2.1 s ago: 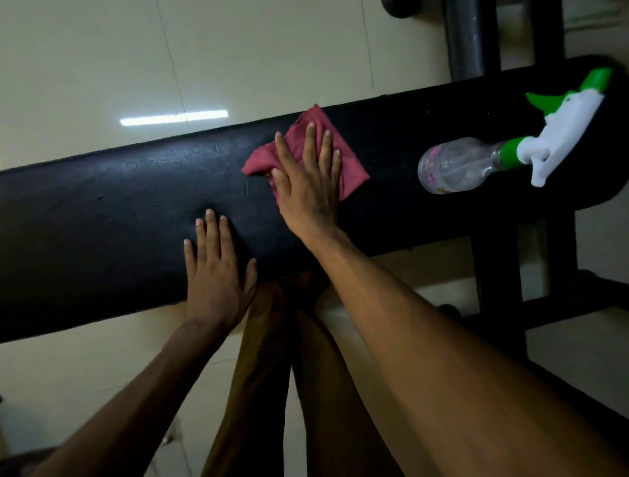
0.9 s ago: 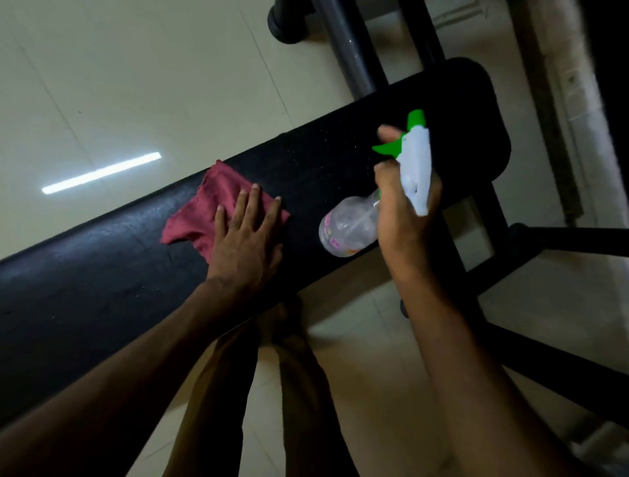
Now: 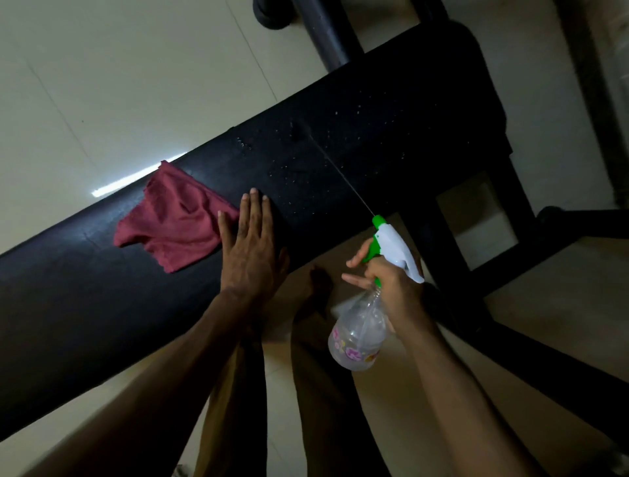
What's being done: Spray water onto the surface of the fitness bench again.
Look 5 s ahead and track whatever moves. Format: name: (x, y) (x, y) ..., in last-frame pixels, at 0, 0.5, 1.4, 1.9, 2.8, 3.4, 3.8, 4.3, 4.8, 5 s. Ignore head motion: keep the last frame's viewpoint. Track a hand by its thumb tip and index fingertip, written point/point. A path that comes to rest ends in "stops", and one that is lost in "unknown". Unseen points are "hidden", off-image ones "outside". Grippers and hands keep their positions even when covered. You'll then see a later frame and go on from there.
clear spray bottle with green and white trigger: (371, 297) (465, 293) (408, 349) (413, 335) (407, 350) (483, 305) (448, 293) (267, 317) (3, 364) (27, 347)
left hand: (288, 245)/(261, 195) (307, 248)/(290, 197) (278, 267)/(255, 217) (276, 269)/(249, 219) (276, 269)/(251, 218) (285, 266)/(252, 219) (284, 264)/(251, 216) (207, 331)/(199, 283) (119, 385)/(87, 354) (131, 380)/(94, 351)
right hand: (366, 272)/(357, 263) (472, 267)/(473, 248) (399, 324)/(391, 317) (408, 299)/(405, 299) (402, 287)/(390, 309) (530, 239)/(487, 248) (458, 235)/(442, 238) (222, 315)/(223, 291) outside outside

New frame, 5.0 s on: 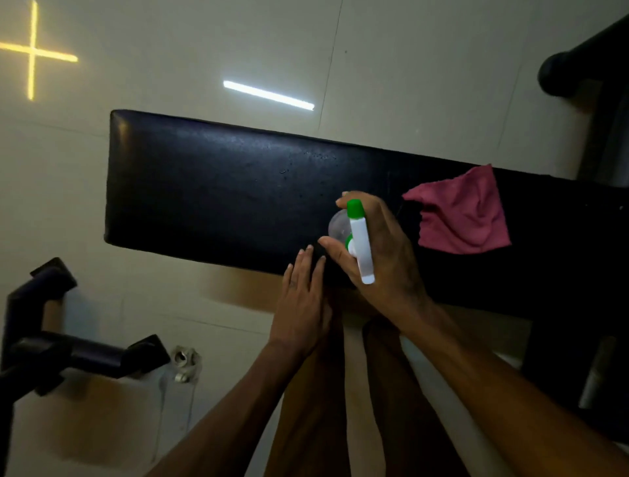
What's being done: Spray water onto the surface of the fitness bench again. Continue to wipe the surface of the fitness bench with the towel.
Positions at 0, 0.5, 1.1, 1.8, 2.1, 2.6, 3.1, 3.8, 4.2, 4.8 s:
pink towel: (462, 211) (462, 211) (462, 211) (462, 211) (520, 218) (531, 263) (581, 277) outside outside outside
left hand: (330, 297)/(320, 256) (336, 300)/(334, 257) (406, 321)/(416, 277) (447, 265)/(439, 223) (457, 235)/(454, 194) (454, 235)/(451, 196) (454, 234)/(454, 196) (478, 247)/(482, 205) (560, 248)/(542, 209) (562, 252)/(539, 209)
right hand: (323, 243)/(348, 200) (356, 264)/(375, 201) (500, 236)/(523, 222) (562, 286)/(606, 260) (499, 247)/(503, 208) (485, 275)/(503, 250) (534, 275)/(561, 266) (592, 311)/(613, 298) outside outside

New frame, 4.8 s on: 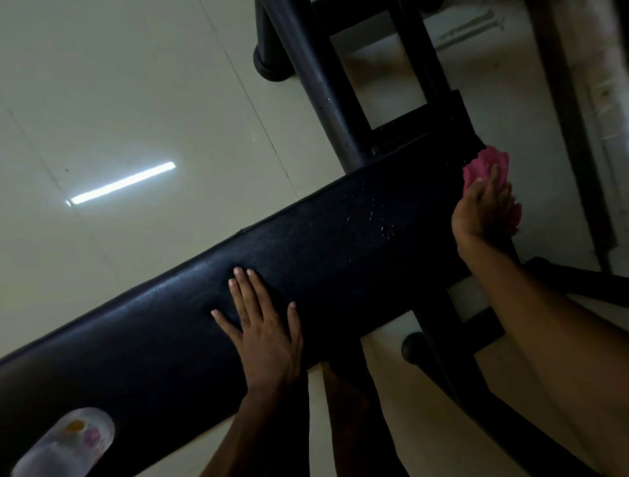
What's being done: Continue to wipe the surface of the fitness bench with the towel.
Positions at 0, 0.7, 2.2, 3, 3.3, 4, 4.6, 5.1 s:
pink towel: (491, 182) (438, 135) (432, 185) (316, 218) (379, 220) (390, 261) (377, 237) (472, 155)
right hand: (485, 183)/(501, 169) (405, 140)/(396, 147) (397, 211)/(410, 177) (305, 261)/(293, 223) (374, 253)/(369, 216) (377, 305)/(381, 265) (361, 263)/(363, 222) (444, 153)/(472, 130)

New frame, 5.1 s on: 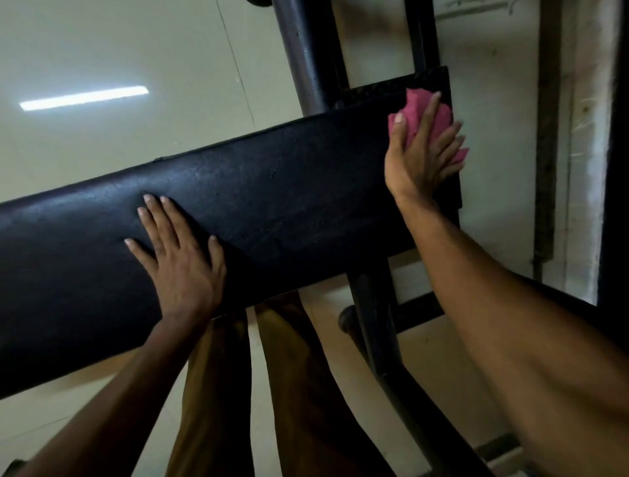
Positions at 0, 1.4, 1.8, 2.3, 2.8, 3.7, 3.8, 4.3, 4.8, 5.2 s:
pink towel: (426, 126) (324, 144) (95, 216) (306, 209) (370, 215) (404, 160) (402, 145) (295, 147) (432, 154) (427, 211)
left hand: (213, 235)/(162, 198) (115, 274)/(58, 228) (101, 298)/(42, 262) (129, 289)/(87, 249) (202, 248)/(163, 202) (251, 234)/(206, 193) (254, 234)/(208, 193) (251, 240)/(206, 193) stops
right hand: (401, 120)/(436, 102) (300, 161)/(312, 122) (58, 248)/(69, 201) (285, 228)/(302, 195) (353, 234)/(365, 202) (374, 169)/(393, 140) (363, 146)/(387, 116) (287, 175)/(280, 136) (418, 157)/(438, 131) (414, 213)/(438, 201)

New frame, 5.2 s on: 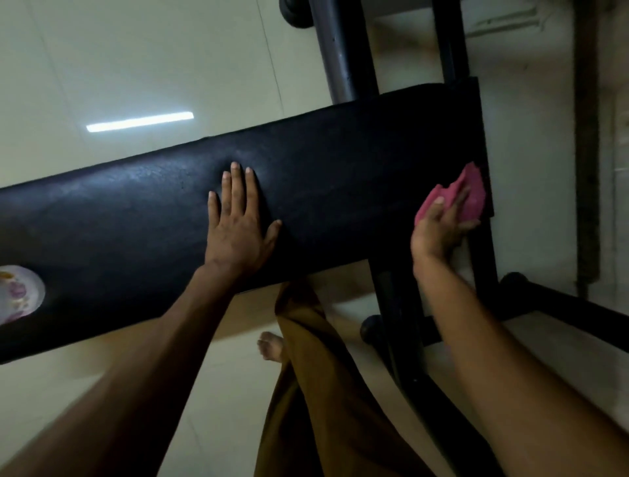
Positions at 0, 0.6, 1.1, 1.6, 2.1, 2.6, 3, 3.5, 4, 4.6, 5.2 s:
pink towel: (455, 199) (329, 218) (283, 164) (272, 146) (186, 191) (196, 267) (321, 241) (201, 273) (237, 168) (202, 153) (78, 214)
left hand: (280, 216)/(245, 166) (240, 240)/(224, 190) (216, 261)/(192, 218) (136, 310)/(114, 268) (129, 316)/(103, 272) (130, 311)/(92, 270) (128, 309)/(90, 267) (126, 308)/(88, 267) (128, 300)/(78, 259) (117, 316)/(74, 276) (104, 326)/(57, 291)
right hand: (442, 199)/(467, 190) (308, 246)/(313, 206) (255, 183)/(266, 149) (243, 154)/(268, 126) (187, 225)/(178, 187) (186, 306)/(184, 267) (303, 256)/(325, 233) (170, 300)/(189, 268) (198, 174)/(215, 141) (185, 169)/(189, 133) (79, 255)/(51, 221)

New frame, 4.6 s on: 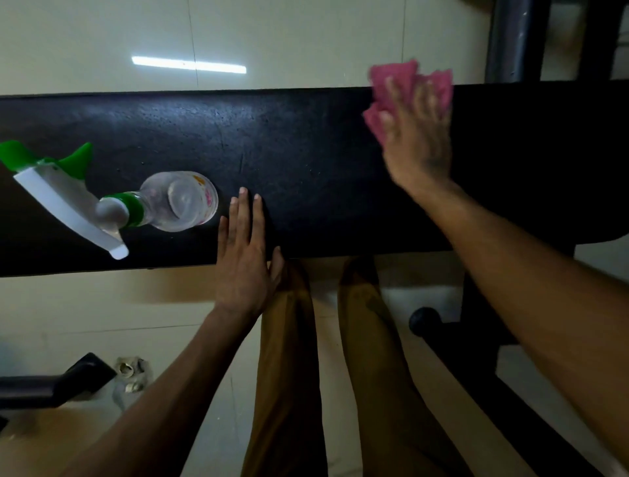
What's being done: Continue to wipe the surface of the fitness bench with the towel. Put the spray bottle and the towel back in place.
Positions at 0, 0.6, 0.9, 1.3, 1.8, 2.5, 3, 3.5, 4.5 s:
pink towel: (407, 100) (269, 136) (377, 151) (333, 186) (335, 192) (331, 205) (391, 214) hidden hidden
clear spray bottle with green and white trigger: (133, 207) (133, 207) (133, 207) (133, 207) (133, 207) (165, 197) (77, 287) outside outside
left hand: (276, 247)/(252, 197) (264, 254)/(231, 209) (265, 251)/(231, 210) (260, 252)/(232, 208) (226, 282)/(176, 252) (182, 223)/(132, 185) outside unknown
right hand: (386, 113)/(396, 77) (256, 178)/(241, 137) (358, 178)/(364, 137) (318, 227)/(310, 184) (354, 201)/(388, 170) (335, 191)/(351, 182) (484, 145)/(501, 95) unknown

